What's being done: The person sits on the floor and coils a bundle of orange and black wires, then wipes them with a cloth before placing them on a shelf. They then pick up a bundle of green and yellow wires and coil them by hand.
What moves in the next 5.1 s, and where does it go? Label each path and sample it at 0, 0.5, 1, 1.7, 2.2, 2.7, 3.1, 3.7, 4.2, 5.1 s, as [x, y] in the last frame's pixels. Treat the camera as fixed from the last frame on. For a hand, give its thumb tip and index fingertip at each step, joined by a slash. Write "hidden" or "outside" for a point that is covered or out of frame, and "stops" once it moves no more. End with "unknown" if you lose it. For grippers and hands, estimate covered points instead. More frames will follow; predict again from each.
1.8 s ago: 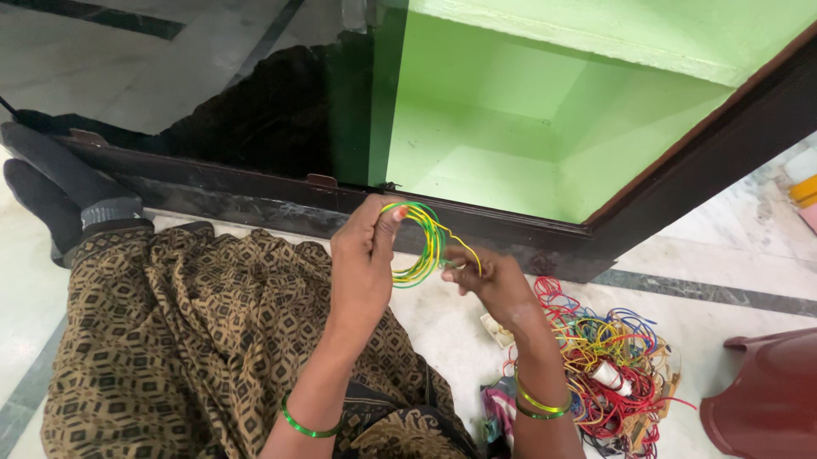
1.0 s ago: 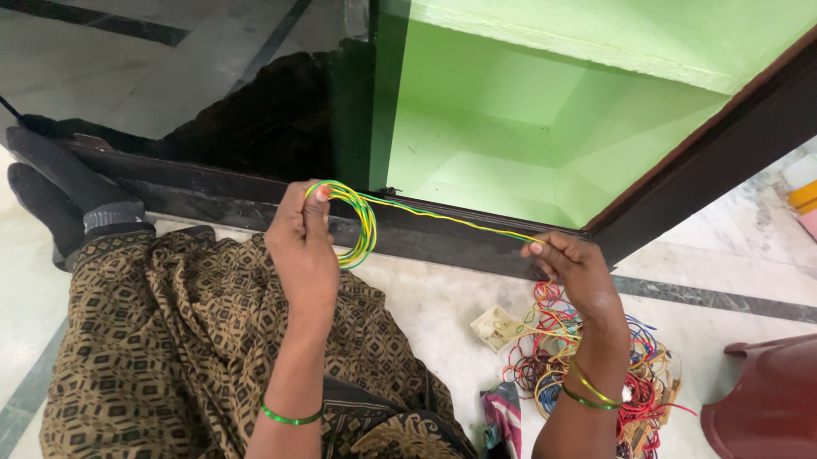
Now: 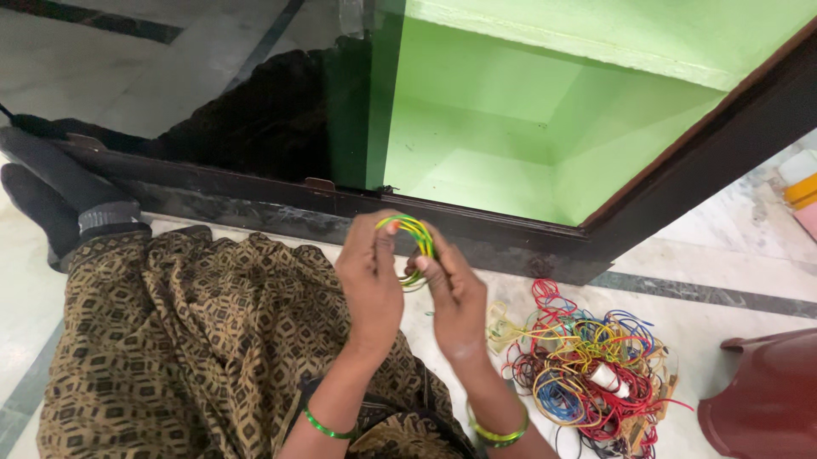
green and yellow wire coil: [407, 250] [429, 243] [424, 266] [439, 244] [441, 258] [432, 251] [439, 265] [443, 266] [448, 265] [442, 276]
left hand: [389, 224]/[399, 222] [414, 236]/[401, 200] [420, 240]/[405, 247] [402, 223]/[413, 231] [432, 242]/[426, 242] [410, 229]/[423, 239] [424, 246]/[431, 210] [421, 235]/[427, 257] [436, 250]/[430, 232] [424, 243]/[428, 268]
right hand: [419, 262]/[422, 228] [456, 241]/[457, 223] [432, 261]/[431, 245] [456, 249]/[458, 223] [455, 250]/[455, 222] [445, 261]/[439, 261] [450, 265]/[444, 263] [450, 262]/[455, 239] [464, 250]/[463, 235] [442, 268]/[435, 252]

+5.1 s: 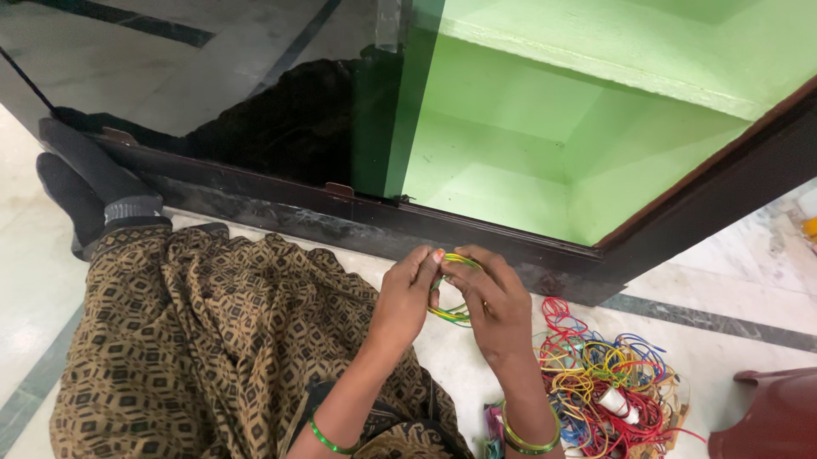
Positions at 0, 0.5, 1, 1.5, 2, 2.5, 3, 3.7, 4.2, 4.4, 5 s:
green and yellow wire coil: [456, 287] [461, 304] [454, 300] [441, 290] [466, 306] [464, 265] [451, 266] [452, 268] [463, 264] [468, 270] [459, 277]
left hand: [439, 253]/[441, 278] [451, 261]/[449, 266] [463, 273]/[449, 283] [442, 260]/[433, 273] [445, 291]/[478, 251] [437, 260]/[449, 224] [462, 265]/[440, 240] [433, 246]/[443, 269] [439, 252]/[459, 261] [450, 262]/[449, 257] [439, 256]/[441, 275]
right hand: [456, 279]/[450, 263] [475, 277]/[478, 270] [473, 262]/[471, 253] [451, 280]/[447, 260] [469, 279]/[466, 277] [472, 273]/[471, 247] [465, 264]/[465, 245] [456, 273]/[457, 235] [466, 264]/[456, 260] [482, 261]/[477, 253] [459, 276]/[452, 251]

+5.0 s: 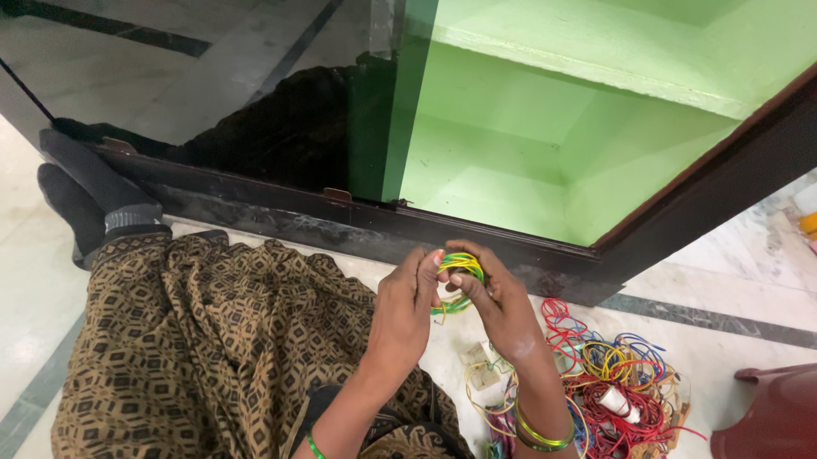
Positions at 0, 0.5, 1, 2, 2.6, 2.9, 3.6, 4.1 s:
left hand: [436, 257]/[439, 276] [434, 253]/[432, 257] [444, 263]/[433, 271] [437, 260]/[431, 264] [460, 270]/[434, 237] [456, 270]/[446, 261] [475, 283]/[442, 245] [448, 267]/[440, 271]
right hand: [457, 277]/[450, 252] [479, 267]/[471, 253] [462, 274]/[455, 265] [453, 275]/[447, 268] [474, 269]/[472, 262] [462, 285]/[464, 283] [466, 294]/[456, 279] [457, 290]/[452, 274]

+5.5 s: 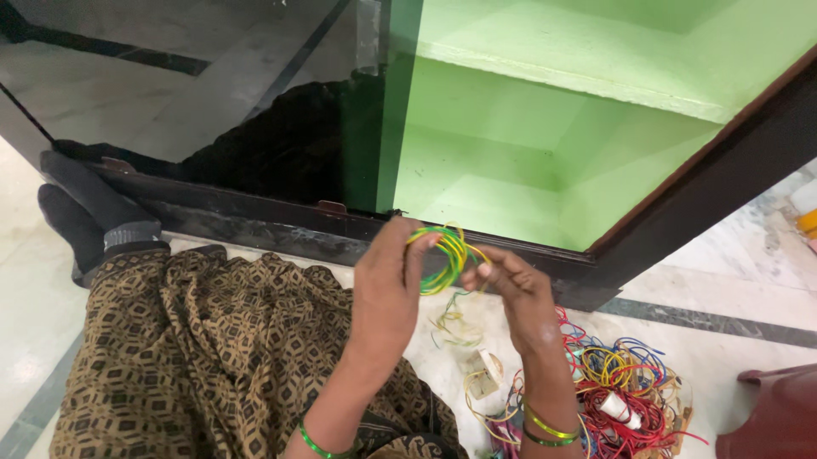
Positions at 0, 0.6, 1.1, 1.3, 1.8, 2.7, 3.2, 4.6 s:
green and yellow wire coil: [437, 259] [416, 246] [430, 261] [415, 262] [422, 267] [434, 254] [442, 272] [430, 269]
left hand: [425, 236]/[420, 236] [405, 222]/[400, 222] [422, 246]/[416, 236] [408, 243]/[403, 235] [412, 247]/[406, 241] [390, 250]/[410, 241] [434, 257]/[429, 258] [414, 247]/[417, 246]
right hand: [481, 267]/[473, 250] [498, 255]/[503, 235] [490, 249]/[486, 252] [507, 244]/[503, 246] [484, 253]/[476, 238] [458, 261]/[445, 260] [449, 267]/[445, 263] [444, 268]/[437, 266]

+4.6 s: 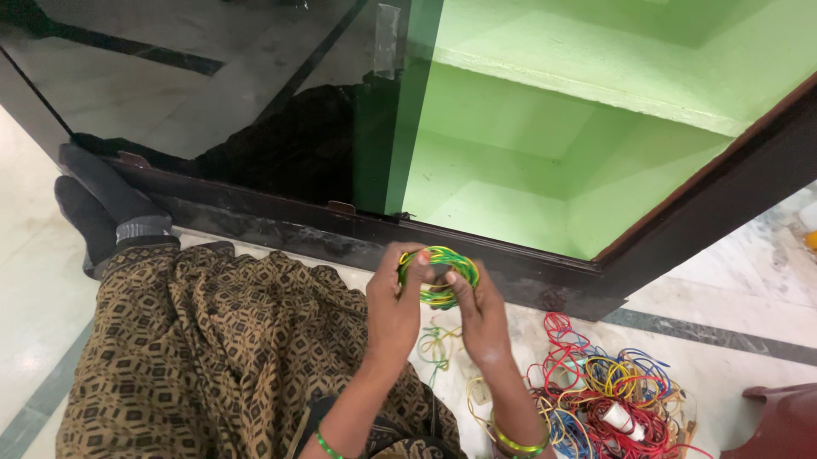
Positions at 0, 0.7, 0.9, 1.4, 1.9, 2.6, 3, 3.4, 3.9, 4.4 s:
green and yellow wire coil: [438, 275] [391, 260] [357, 249] [304, 244] [334, 250] [421, 277] [414, 270] [433, 265] [440, 280] [426, 268]
left hand: [424, 253]/[426, 252] [376, 238]/[377, 244] [337, 220]/[341, 234] [264, 219]/[275, 246] [306, 226]/[315, 238] [409, 255]/[408, 257] [396, 257]/[399, 252] [431, 261]/[412, 235] [448, 285]/[426, 238] [409, 259]/[408, 257]
right hand: [451, 275]/[445, 273] [463, 299]/[458, 284] [467, 291]/[459, 278] [492, 275]/[492, 270] [500, 277]/[496, 274] [437, 283]/[417, 271] [424, 282]/[416, 277] [453, 263]/[447, 257] [460, 277]/[456, 257] [444, 291]/[435, 275]

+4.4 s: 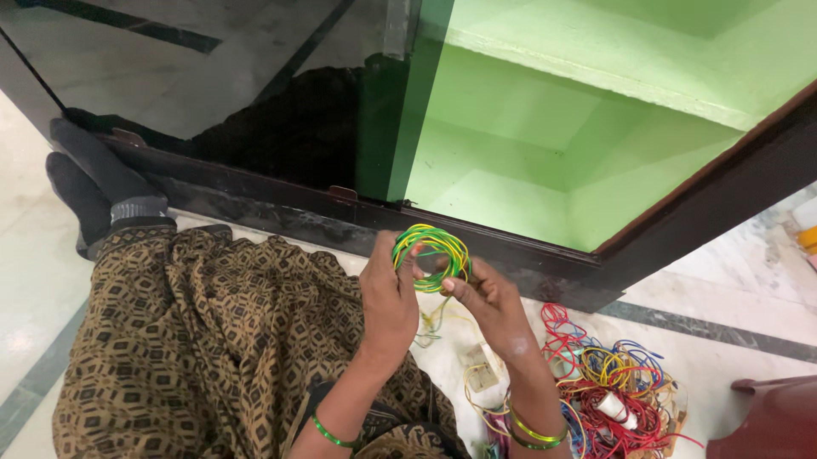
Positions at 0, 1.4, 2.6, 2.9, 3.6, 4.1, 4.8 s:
green and yellow wire coil: [430, 258] [385, 256] [465, 279] [460, 276] [445, 265] [444, 262] [443, 269]
left hand: [414, 248]/[413, 246] [370, 229]/[373, 235] [482, 294]/[463, 264] [477, 287]/[455, 267] [456, 271]/[435, 257] [453, 266]/[431, 254] [444, 265]/[437, 248]
right hand: [447, 282]/[438, 265] [455, 320]/[449, 305] [494, 263]/[517, 251] [490, 259]/[512, 255] [485, 312]/[488, 289] [476, 307]/[480, 286] [497, 284]/[502, 275]

